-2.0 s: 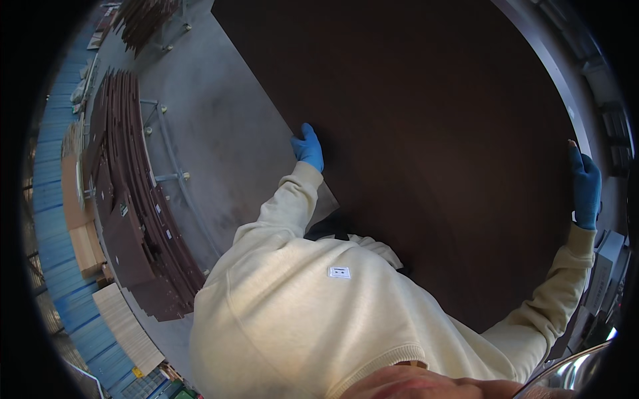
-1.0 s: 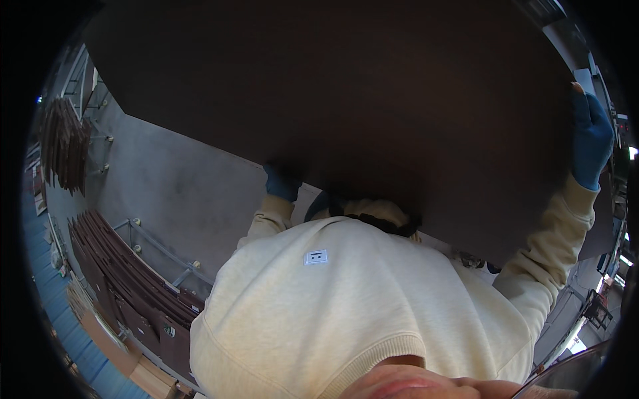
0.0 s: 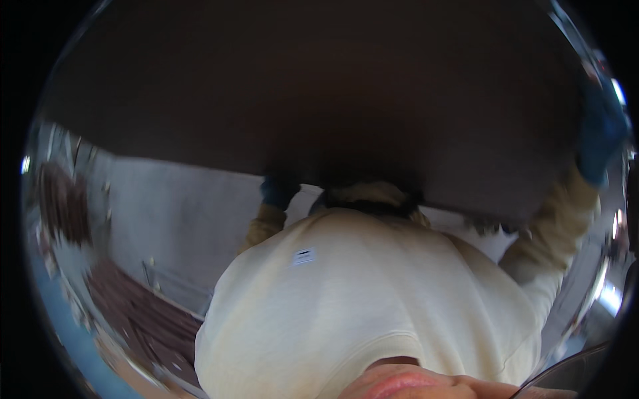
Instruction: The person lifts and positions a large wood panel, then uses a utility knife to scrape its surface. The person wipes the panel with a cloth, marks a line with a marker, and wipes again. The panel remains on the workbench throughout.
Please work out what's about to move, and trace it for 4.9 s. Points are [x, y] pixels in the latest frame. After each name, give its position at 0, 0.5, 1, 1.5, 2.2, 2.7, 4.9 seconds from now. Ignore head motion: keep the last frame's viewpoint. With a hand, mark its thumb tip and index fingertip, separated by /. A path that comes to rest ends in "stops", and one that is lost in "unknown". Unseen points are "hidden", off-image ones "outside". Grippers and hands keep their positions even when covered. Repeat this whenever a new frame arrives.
large dark brown wood panel: [344, 90] [306, 102] [244, 118] [162, 237] [79, 295] [115, 113] [345, 52]
left hand: [298, 184]/[286, 174] [210, 180]/[229, 171] [183, 177]/[197, 159] unknown
right hand: [589, 79]/[584, 63] [610, 126]/[595, 134] [614, 238]/[612, 190] [584, 317]/[603, 259] [611, 300]/[609, 262] [620, 261]/[614, 222] [466, 162]/[475, 161]

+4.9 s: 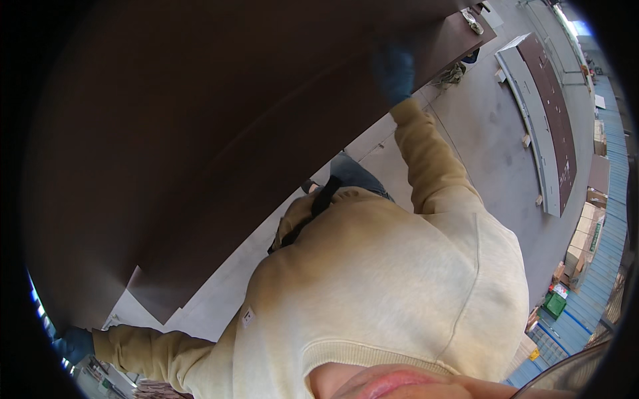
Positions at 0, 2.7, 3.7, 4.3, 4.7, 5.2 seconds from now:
large dark brown wood panel: [190, 100] [319, 188] [280, 177] [271, 188] [267, 194] [282, 170]
right hand: [374, 51]/[379, 43] [439, 178]/[428, 174] [428, 138]/[416, 138] [430, 139]/[414, 139] [429, 144]/[414, 142] [426, 149]/[408, 150]

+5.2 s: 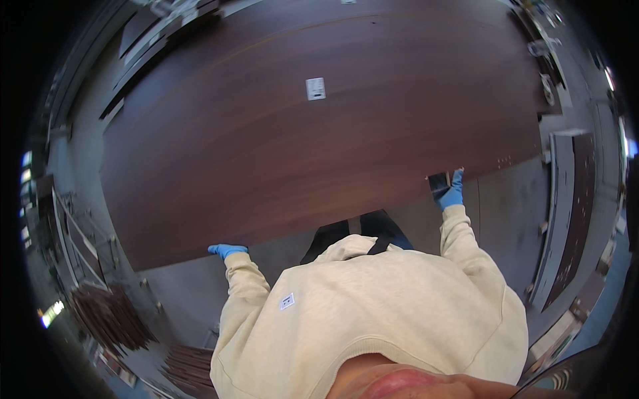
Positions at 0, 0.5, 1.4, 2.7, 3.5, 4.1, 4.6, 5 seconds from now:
large dark brown wood panel: [315, 120] [309, 116] [366, 103] [337, 82] [322, 96] stops
yellow utility knife: hidden hidden hidden [569, 64] [555, 58] [554, 59] [571, 121] [541, 160]
left hand: [241, 237]/[229, 234] [205, 228]/[218, 233] [476, 148]/[469, 123] [395, 166]/[399, 156] [515, 87]/[509, 70] [519, 88]/[513, 70] [517, 110]/[515, 103] [440, 171]/[428, 156]
right hand: [461, 168]/[442, 164] [454, 163]/[433, 165] [529, 151]/[515, 150] [526, 118]/[511, 119] [550, 57]/[551, 59] [548, 55]/[550, 59] [562, 119]/[553, 109] [526, 163]/[517, 151]

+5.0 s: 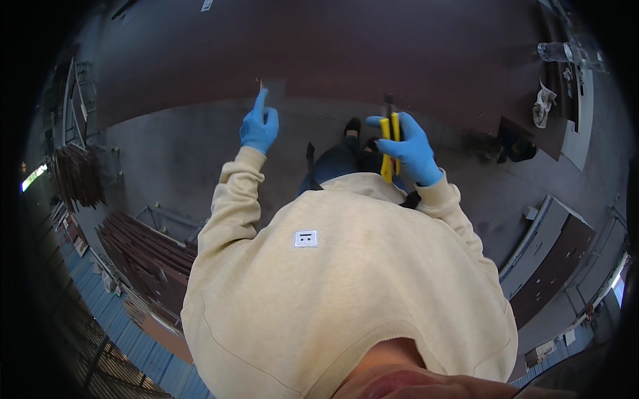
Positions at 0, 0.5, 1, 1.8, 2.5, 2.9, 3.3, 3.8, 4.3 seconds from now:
yellow utility knife: [390, 142] [291, 121] [278, 113] [284, 114] [295, 141] [283, 129] [258, 116] [262, 113] [289, 108]
left hand: [270, 110]/[266, 92] [269, 100]/[273, 86] [279, 101]/[277, 99] [282, 103]/[277, 103] [279, 102]/[274, 103] [260, 79]/[263, 59] [267, 74]/[269, 48] [268, 73]/[270, 49] unknown
right hand: [379, 142]/[379, 122] [295, 129]/[301, 117] [286, 121]/[295, 108] [283, 126]/[296, 116] [295, 143]/[310, 136] [296, 115]/[293, 115] [281, 102]/[270, 103] [282, 96]/[275, 101] [298, 109]/[305, 95]

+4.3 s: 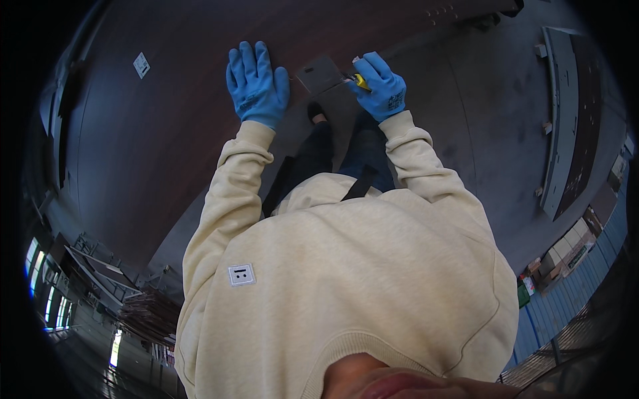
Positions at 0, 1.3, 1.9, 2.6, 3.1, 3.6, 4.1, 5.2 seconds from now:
yellow utility knife: [360, 82] [341, 103] [324, 108] [327, 109] [325, 111] [326, 112] [337, 126] [359, 94]
right hand: [348, 82]/[355, 61] [334, 106]/[343, 100] [320, 113]/[329, 108] [323, 114]/[333, 111] [322, 116]/[333, 113] [322, 117]/[330, 115] [332, 130]/[340, 127] [357, 100]/[368, 99]

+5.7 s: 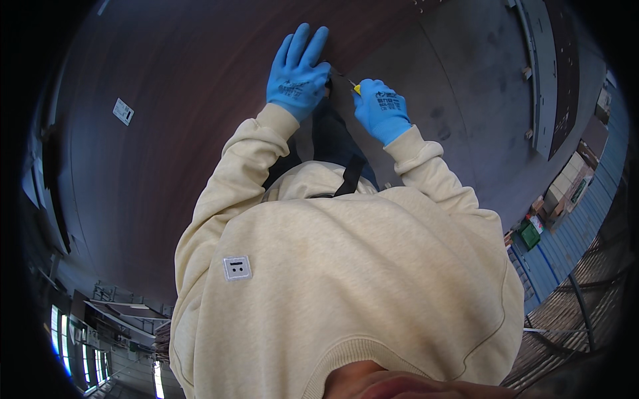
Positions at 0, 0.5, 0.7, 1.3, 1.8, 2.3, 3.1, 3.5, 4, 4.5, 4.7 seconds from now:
yellow utility knife: [357, 90] [357, 108] [366, 117] [389, 120] [449, 99] [499, 28] hidden hidden hidden hidden hidden
left hand: [322, 73]/[328, 71] [321, 77]/[321, 77] [320, 90]/[326, 83] [343, 79]/[338, 29] [439, 109]/[453, 95] outside unknown
right hand: [355, 93]/[364, 93] [360, 112]/[365, 110] [365, 121]/[371, 119] [383, 120]/[386, 121] [444, 92]/[444, 97] [499, 11]/[497, 15] unknown

